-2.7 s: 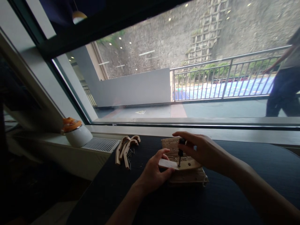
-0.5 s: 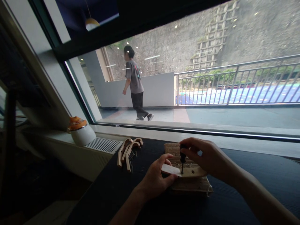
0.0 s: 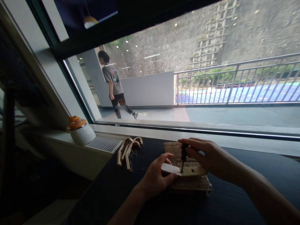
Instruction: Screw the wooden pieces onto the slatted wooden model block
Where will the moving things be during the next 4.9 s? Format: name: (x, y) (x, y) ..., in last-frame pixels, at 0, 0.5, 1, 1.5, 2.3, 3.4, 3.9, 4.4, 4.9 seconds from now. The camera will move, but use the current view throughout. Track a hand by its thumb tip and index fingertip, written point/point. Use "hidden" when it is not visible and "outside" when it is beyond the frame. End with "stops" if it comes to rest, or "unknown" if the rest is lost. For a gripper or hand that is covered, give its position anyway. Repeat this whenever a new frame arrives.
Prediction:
left hand: (176, 176)/(173, 156) (176, 176)/(173, 157) (176, 176)/(173, 155) (177, 175)/(167, 148) (177, 175)/(171, 151) stops
right hand: (188, 148)/(177, 141) (185, 148)/(176, 142) (182, 150)/(177, 145) (179, 154)/(172, 149) (183, 152)/(174, 146) (182, 152)/(175, 147) (178, 151)/(182, 152) (181, 152)/(174, 146) (181, 153)/(173, 144)

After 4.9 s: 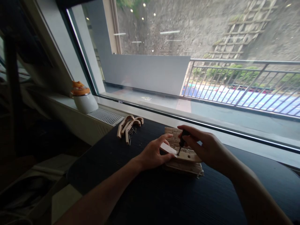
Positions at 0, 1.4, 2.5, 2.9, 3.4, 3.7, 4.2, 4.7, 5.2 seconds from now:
right hand: (186, 137)/(178, 128) (188, 134)/(183, 127) (187, 133)/(185, 129) (188, 133)/(182, 126) (191, 134)/(183, 128) (189, 133)/(187, 131) (189, 134)/(184, 127) (191, 133)/(183, 125) (187, 135)/(182, 131)

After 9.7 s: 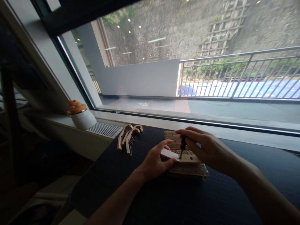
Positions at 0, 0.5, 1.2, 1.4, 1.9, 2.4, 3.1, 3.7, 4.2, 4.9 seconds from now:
right hand: (186, 140)/(174, 134) (186, 140)/(175, 133) (185, 140)/(178, 133) (185, 141)/(175, 133) (184, 140)/(183, 137) (186, 139)/(178, 134) (186, 137)/(180, 133) (189, 136)/(179, 129) (185, 141)/(175, 137) (187, 136)/(180, 134)

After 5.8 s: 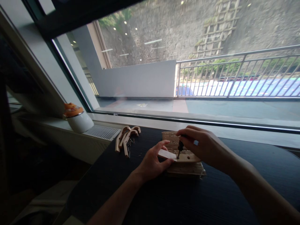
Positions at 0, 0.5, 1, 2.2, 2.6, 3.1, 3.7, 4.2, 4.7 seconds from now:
right hand: (183, 138)/(176, 137) (184, 136)/(177, 133) (184, 137)/(175, 130) (181, 141)/(172, 135) (180, 140)/(180, 139) (182, 141)/(174, 136) (182, 140)/(175, 134) (182, 142)/(171, 136) (181, 141)/(172, 135)

